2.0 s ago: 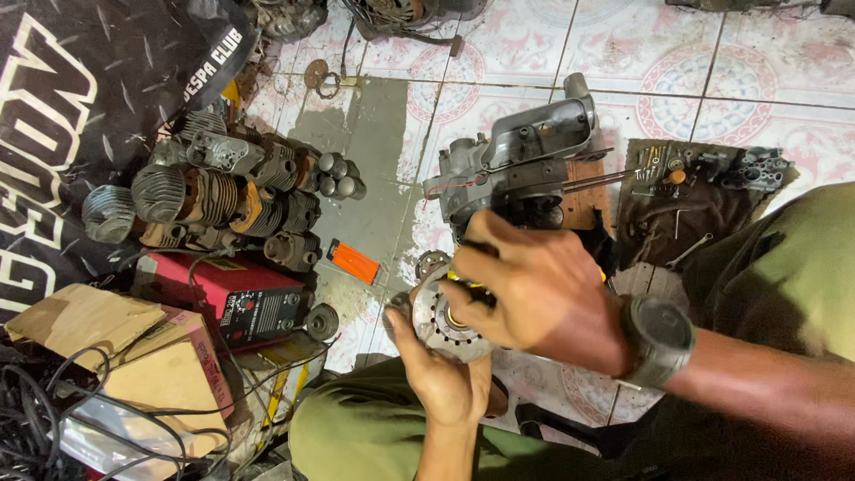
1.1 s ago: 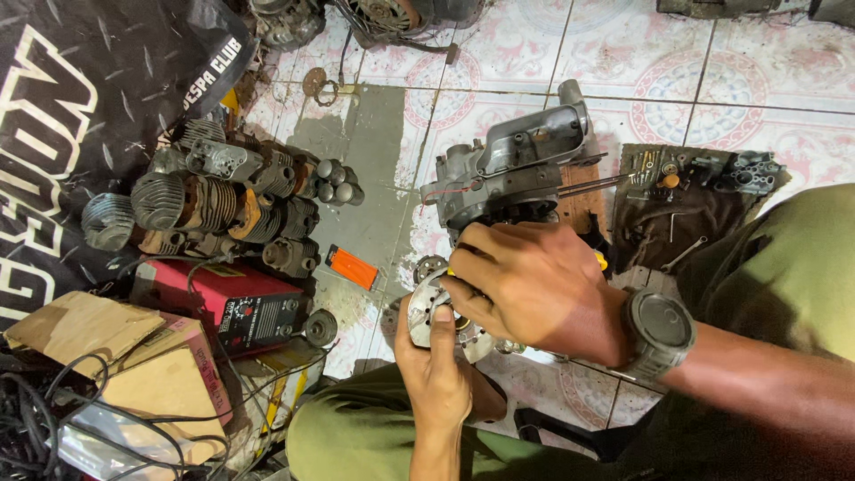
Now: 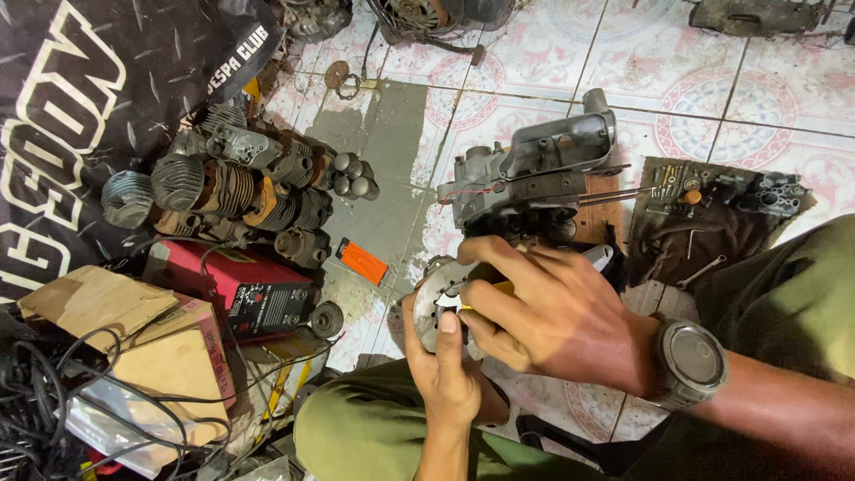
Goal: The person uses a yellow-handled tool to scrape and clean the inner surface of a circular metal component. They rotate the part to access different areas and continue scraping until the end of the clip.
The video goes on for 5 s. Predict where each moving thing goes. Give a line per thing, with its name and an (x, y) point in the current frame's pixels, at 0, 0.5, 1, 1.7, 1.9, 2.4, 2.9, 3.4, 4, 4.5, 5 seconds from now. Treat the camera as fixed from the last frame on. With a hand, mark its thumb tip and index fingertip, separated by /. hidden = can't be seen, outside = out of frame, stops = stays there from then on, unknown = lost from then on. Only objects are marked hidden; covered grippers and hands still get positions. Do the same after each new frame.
yellow-handled utility knife: (489, 291) (473, 302) (467, 304) (470, 303) (469, 302) (474, 304) (473, 302) (474, 300) stops
left hand: (447, 325)/(448, 298) (442, 323)/(445, 301) (442, 326)/(449, 312) (449, 324)/(451, 312) (447, 320)/(453, 314) (451, 324)/(454, 312) (452, 322)/(454, 308) (452, 320)/(456, 312) stops
right hand: (469, 309)/(488, 309) (469, 317)/(493, 322) (466, 326)/(488, 326) (467, 330)/(488, 322) (464, 335)/(489, 324) (466, 335)/(490, 325) (467, 342)/(489, 325) (467, 346)/(481, 320) (472, 350)/(478, 318) stops

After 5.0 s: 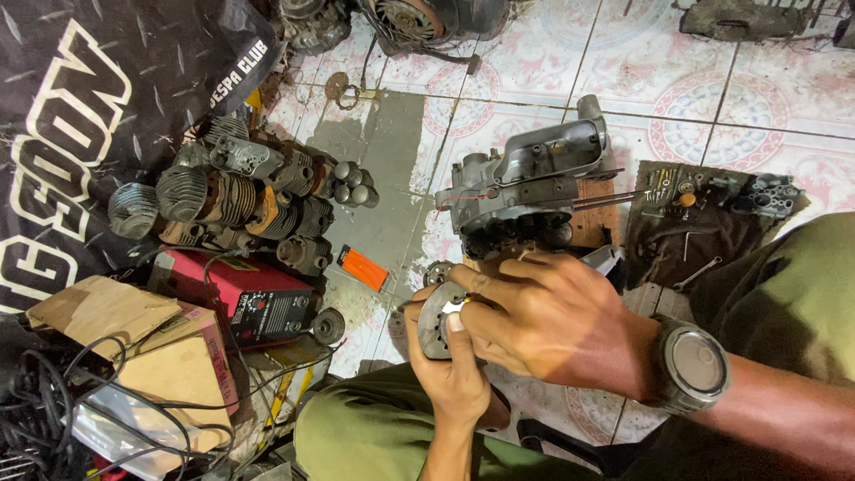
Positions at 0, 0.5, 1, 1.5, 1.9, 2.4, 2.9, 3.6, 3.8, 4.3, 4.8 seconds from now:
round metal clutch gear plate with brass bushing: (452, 319) (450, 320) (450, 319) (451, 321) (450, 319) (449, 318) (450, 316) (445, 317) (444, 308) stops
yellow-handled utility knife: (469, 301) (468, 300) (468, 298) (469, 299) (469, 299) (468, 297) (468, 295) (489, 288) (478, 293) (446, 317) (445, 320)
left hand: (453, 322)/(454, 313) (449, 322)/(453, 312) (448, 320)/(453, 313) (451, 321)/(453, 315) (451, 321)/(455, 316) (451, 319)/(454, 317) (448, 316)/(452, 314) (401, 323)/(429, 315) (411, 316)/(427, 297) (428, 334)/(423, 280) (426, 336)/(420, 280)
right hand: (462, 350)/(475, 321) (461, 351)/(470, 318) (461, 348)/(470, 318) (462, 349)/(470, 319) (462, 347)/(479, 321) (462, 346)/(471, 313) (459, 342)/(476, 313) (459, 307)/(486, 288) (463, 307)/(453, 260) (446, 329)/(478, 335) (444, 335)/(479, 344)

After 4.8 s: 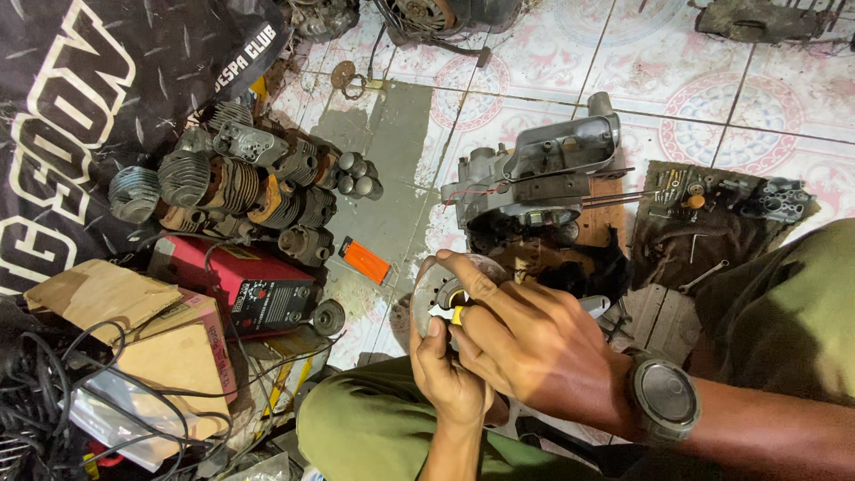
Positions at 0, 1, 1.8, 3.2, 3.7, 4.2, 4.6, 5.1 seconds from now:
yellow-handled utility knife: (460, 315) (465, 312) (470, 309) (474, 306) (475, 307) (503, 301) (504, 287) (504, 285)
left hand: (435, 331)/(430, 274) (446, 328)/(441, 272) (450, 323)/(457, 280) (452, 322)/(461, 283) (453, 323)/(462, 283) (434, 318)/(446, 277) (416, 314)/(431, 265) (424, 311)/(444, 264)
right hand: (459, 330)/(493, 340) (468, 332)/(502, 344) (467, 337)/(498, 333) (472, 340)/(495, 331) (483, 336)/(493, 330) (478, 316)/(460, 277) (475, 308)/(466, 253) (476, 300)/(469, 258)

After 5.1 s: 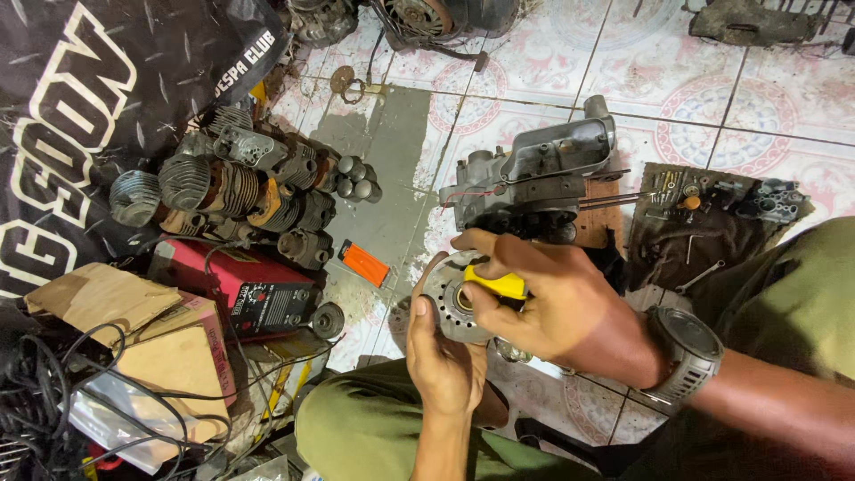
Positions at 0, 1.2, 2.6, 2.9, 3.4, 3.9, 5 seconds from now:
round metal clutch gear plate with brass bushing: (462, 298) (453, 299) (445, 311) stops
yellow-handled utility knife: (498, 282) (491, 275) (490, 283) (477, 281) (461, 284) stops
left hand: (422, 309)/(440, 263) (424, 304)/(428, 267) (400, 298)/(429, 299) (424, 299)/(433, 290) (444, 299)/(440, 289) stops
right hand: (472, 297)/(464, 256) (467, 287)/(483, 272) (464, 298)/(468, 279) (464, 296)/(480, 294) (458, 301)/(470, 287) (463, 305)/(474, 291) (458, 301)/(487, 298)

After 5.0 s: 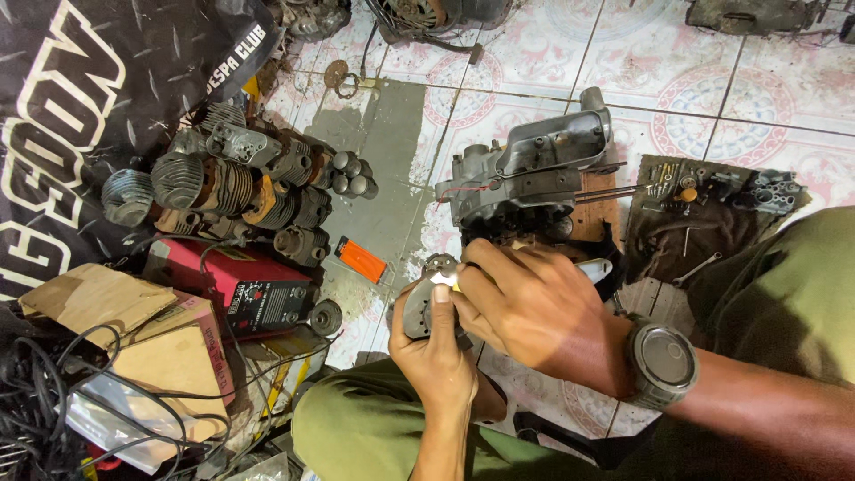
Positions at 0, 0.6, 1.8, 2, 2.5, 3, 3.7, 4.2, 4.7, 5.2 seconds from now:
yellow-handled utility knife: (458, 283) (464, 283) (464, 278) (465, 279) (465, 280) (482, 275) (468, 280) stops
right hand: (451, 300)/(479, 297) (457, 303)/(487, 294) (461, 300)/(486, 288) (464, 302)/(488, 289) (460, 304)/(489, 291) (469, 295)/(487, 281) (461, 297)/(486, 289) stops

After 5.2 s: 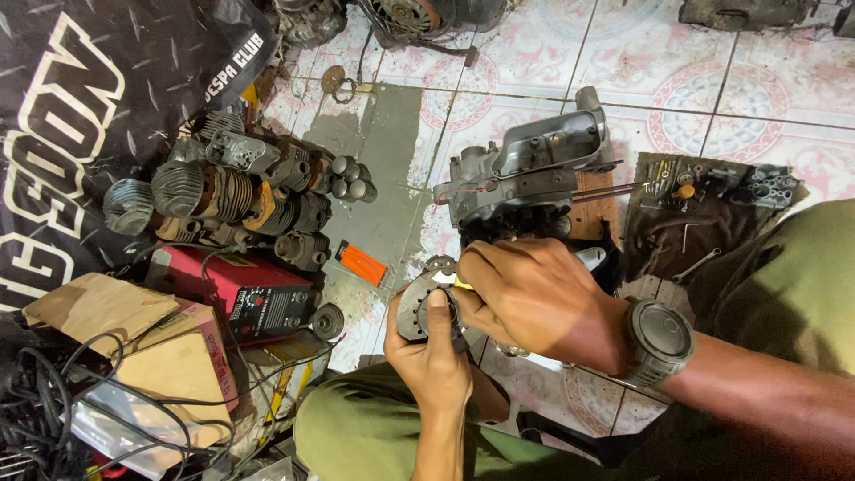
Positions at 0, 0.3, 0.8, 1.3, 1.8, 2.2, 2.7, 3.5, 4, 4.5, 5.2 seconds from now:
round metal clutch gear plate with brass bushing: (432, 310) (432, 310) (435, 311) (437, 306) (427, 314) (436, 321) (433, 323) (438, 326) (430, 326) (441, 327) (438, 327)
left hand: (435, 300)/(434, 296) (437, 302)/(433, 295) (436, 303)/(435, 292) (438, 304)/(425, 291) (421, 307)/(414, 294) (432, 312)/(431, 316) (408, 317)/(426, 303) (380, 319)/(418, 293) (367, 321)/(411, 300) (378, 318)/(424, 291) (374, 319)/(422, 303)

